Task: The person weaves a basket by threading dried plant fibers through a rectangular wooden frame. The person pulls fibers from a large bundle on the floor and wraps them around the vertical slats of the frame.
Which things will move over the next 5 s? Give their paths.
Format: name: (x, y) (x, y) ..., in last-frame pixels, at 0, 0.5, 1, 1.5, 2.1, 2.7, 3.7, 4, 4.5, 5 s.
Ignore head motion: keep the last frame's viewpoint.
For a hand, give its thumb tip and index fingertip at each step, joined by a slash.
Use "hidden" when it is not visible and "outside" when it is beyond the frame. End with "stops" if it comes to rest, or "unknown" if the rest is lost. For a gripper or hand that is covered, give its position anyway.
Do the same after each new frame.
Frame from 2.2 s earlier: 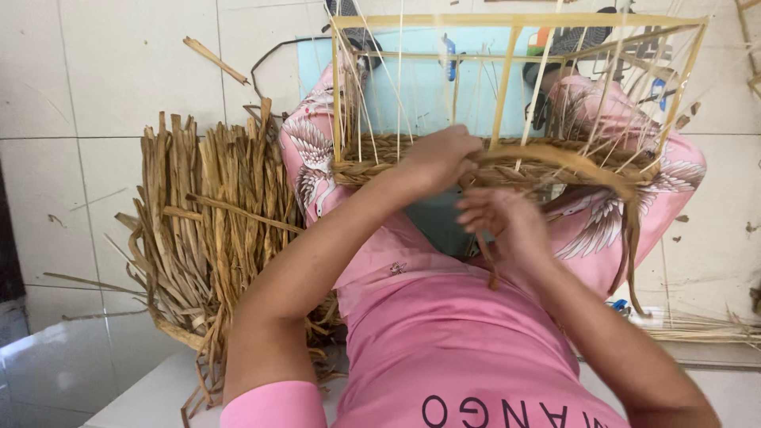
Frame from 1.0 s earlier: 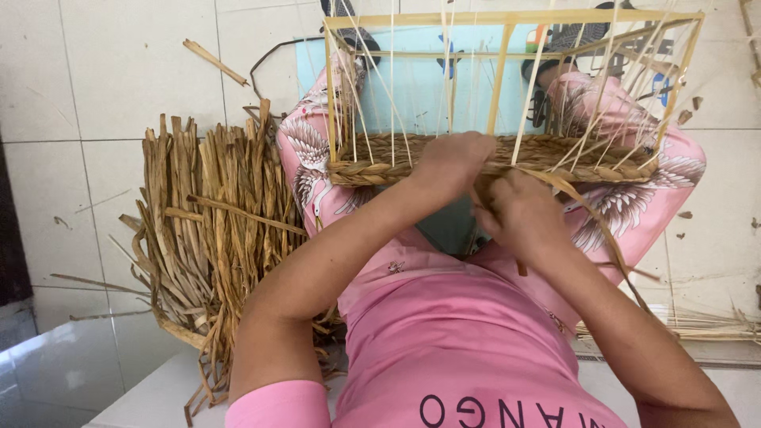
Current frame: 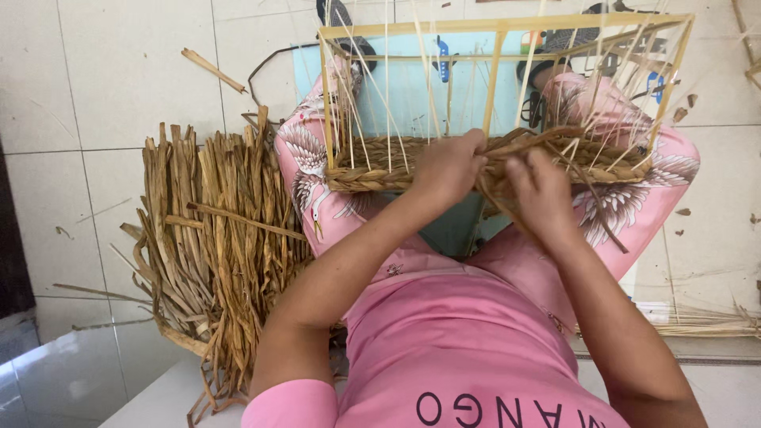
dried fiber weaving strands: (541, 139) (492, 123) (528, 196) (539, 189) (572, 184) (558, 203) (579, 175) (578, 177) (551, 192) (581, 202)
left hand: (485, 162)/(476, 155) (467, 155)/(470, 156) (484, 170)/(486, 164) (487, 168)/(492, 147) (499, 174)/(503, 165) (495, 160)/(493, 150) (502, 172)/(507, 169) (507, 177)/(502, 173) (485, 172)/(477, 171) (489, 166)/(496, 156)
right hand: (509, 162)/(505, 161) (489, 116)/(493, 115) (513, 206)/(515, 203) (540, 188)/(568, 153) (533, 221)/(554, 196) (590, 152)/(573, 151) (599, 190)/(639, 156) (598, 183)/(614, 154) (586, 198)/(596, 186) (696, 215)/(709, 192)

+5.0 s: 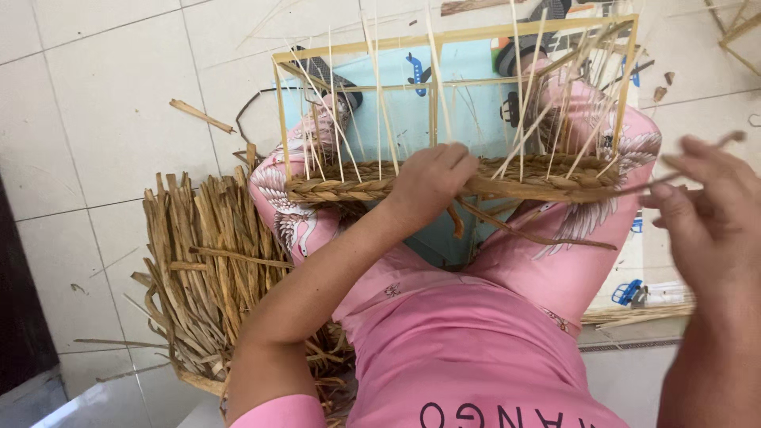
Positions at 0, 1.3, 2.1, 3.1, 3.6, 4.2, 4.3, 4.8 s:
dried fiber weaving strands: (553, 193) (539, 144) (540, 165) (512, 184) (515, 188) stops
long dried fiber strand: hidden hidden hidden hidden hidden (210, 184) (215, 179) (486, 205)
left hand: (462, 167)/(466, 157) (479, 181)/(479, 165) (479, 186)/(482, 181) (236, 236)/(242, 239) (231, 245)/(223, 242) (215, 212)/(219, 208) (217, 207)/(216, 203) (347, 232)/(335, 208)
right hand: (666, 193)/(675, 170) (498, 185)/(501, 178) (506, 180)/(510, 162) (531, 189)/(541, 186) (521, 204)/(528, 199) (441, 242)/(440, 229) (440, 241)/(435, 226) (537, 178)/(535, 166)

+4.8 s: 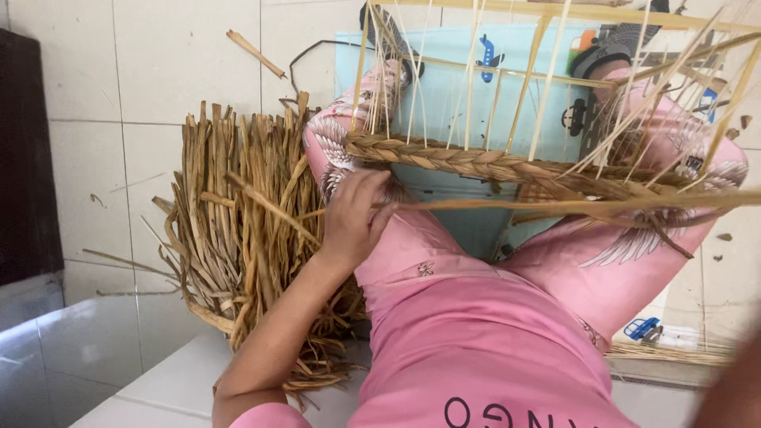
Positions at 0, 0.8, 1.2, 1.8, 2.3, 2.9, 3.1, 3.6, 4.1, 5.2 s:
rectangular basket frame with woven base: (537, 101) (524, 102) (523, 105) (525, 104) (521, 107) (514, 107) (523, 107) (513, 109) (514, 112) (507, 110)
long dried fiber strand: (547, 206) (713, 237) (726, 235) (710, 246) (608, 210) (586, 221) (619, 260) (579, 212) (587, 202) (652, 164)
left hand: (395, 206)/(389, 178) (530, 197)/(534, 188) (524, 200)/(527, 194) (554, 168)/(562, 161) (548, 183)/(555, 173) (556, 173)/(556, 165) (551, 184)/(554, 179) (555, 172)/(542, 171) (567, 193)/(565, 189) (558, 179)/(564, 164)
right hand: (604, 190)/(605, 176) (561, 187)/(558, 170) (571, 195)/(567, 168) (562, 211)/(572, 207) (615, 201)/(606, 175) (603, 202)/(616, 167) (678, 175)/(722, 138) (601, 208)/(616, 202) (588, 222)/(601, 218) (612, 165)/(595, 180)

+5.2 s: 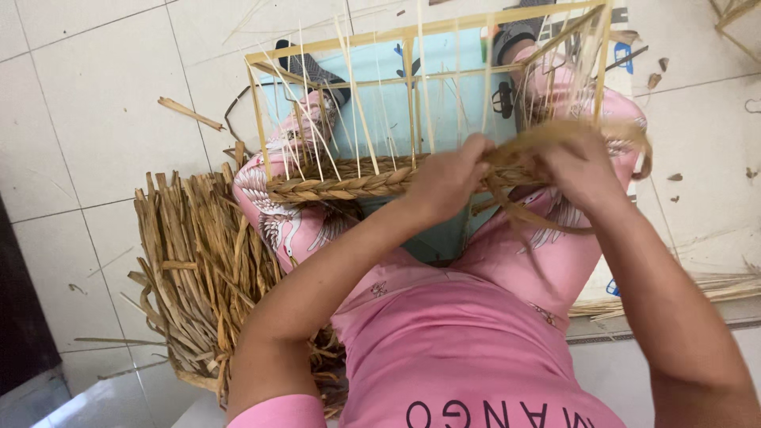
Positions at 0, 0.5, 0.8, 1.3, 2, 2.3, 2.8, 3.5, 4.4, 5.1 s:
long dried fiber strand: (571, 131) (659, 150) (549, 172) (585, 168) (533, 201) (583, 203) (558, 201) (627, 172) (577, 175) (597, 172)
left hand: (489, 165)/(490, 150) (507, 168)/(506, 163) (505, 172)/(505, 166) (514, 162)/(518, 160) (515, 159)/(515, 147) (527, 155)/(523, 142) (523, 160)/(524, 159) (544, 175)/(540, 163) (550, 165)/(544, 165) (567, 180)/(561, 168)
right hand: (534, 140)/(526, 156) (553, 183)/(569, 154) (560, 189)/(567, 152) (525, 204)/(537, 196) (531, 218)/(527, 187) (730, 169)/(642, 168) (566, 176)/(569, 167) (602, 180)/(595, 143) (588, 177)/(585, 160) (621, 187)/(615, 163)

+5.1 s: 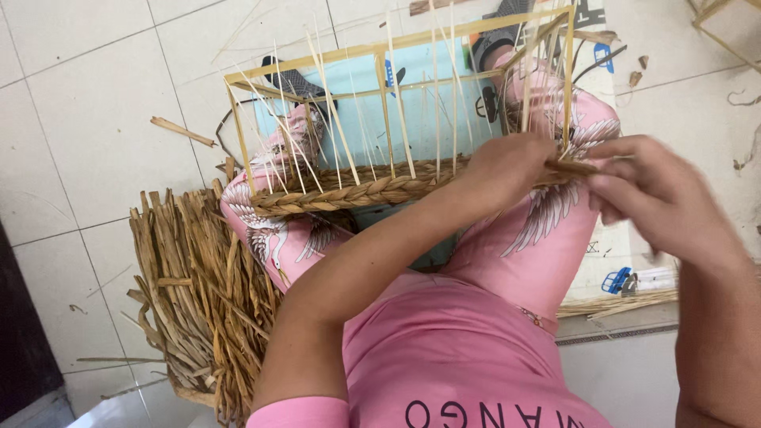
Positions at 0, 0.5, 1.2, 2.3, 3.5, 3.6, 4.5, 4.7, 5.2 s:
rectangular basket frame with woven base: (402, 117) (402, 116) (400, 117) (399, 119) (442, 107) (433, 112) (396, 116) (396, 116) (408, 108)
long dried fiber strand: (577, 170) (566, 195) (602, 218) (563, 211) (579, 177) (557, 173) (550, 192) (550, 192) (562, 188)
long dried fiber strand: hidden hidden hidden hidden hidden hidden (386, 201) (501, 195) (547, 175)
left hand: (549, 180)/(543, 168) (543, 164)/(539, 157) (537, 184)/(543, 174) (552, 161)/(544, 160) (272, 165)/(276, 159) (225, 200)/(226, 196) (360, 221)/(366, 211) (401, 242)/(404, 217) (522, 177)/(525, 166)
right hand: (600, 183)/(594, 160) (569, 181)/(564, 175) (577, 168)/(596, 144) (571, 166)/(577, 159) (592, 197)/(598, 191) (568, 198)/(574, 192) (464, 216)/(453, 187) (570, 178)/(567, 162) (614, 179)/(615, 166)

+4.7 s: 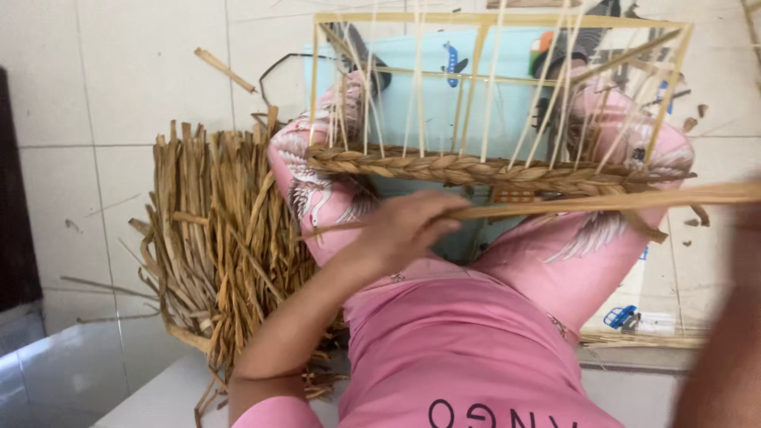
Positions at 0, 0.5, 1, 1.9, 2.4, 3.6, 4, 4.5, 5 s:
rectangular basket frame with woven base: (485, 101) (487, 96) (470, 100) (464, 108) stops
long dried fiber strand: (630, 214) (641, 208) (646, 220) (636, 194) (627, 193) (658, 216) (662, 218) (662, 214) (698, 189)
long dried fiber strand: (571, 203) (615, 195) (654, 187) (649, 178) (706, 128) (638, 173) (734, 169) (456, 305) (462, 312)
left hand: (459, 228)/(468, 205) (588, 191)/(595, 181) (601, 193)/(609, 190) (622, 187)/(610, 178) (614, 173)/(606, 171) (614, 171)/(605, 172) (620, 166)/(607, 162) (611, 170)/(611, 161) (612, 182)/(614, 176)
right hand: (639, 202)/(639, 185) (672, 214)/(675, 201) (639, 192)/(629, 177) (627, 181)/(654, 176) (619, 199)/(629, 183) (658, 143)/(672, 125) outside (562, 240)/(560, 224) (643, 184)/(640, 178)

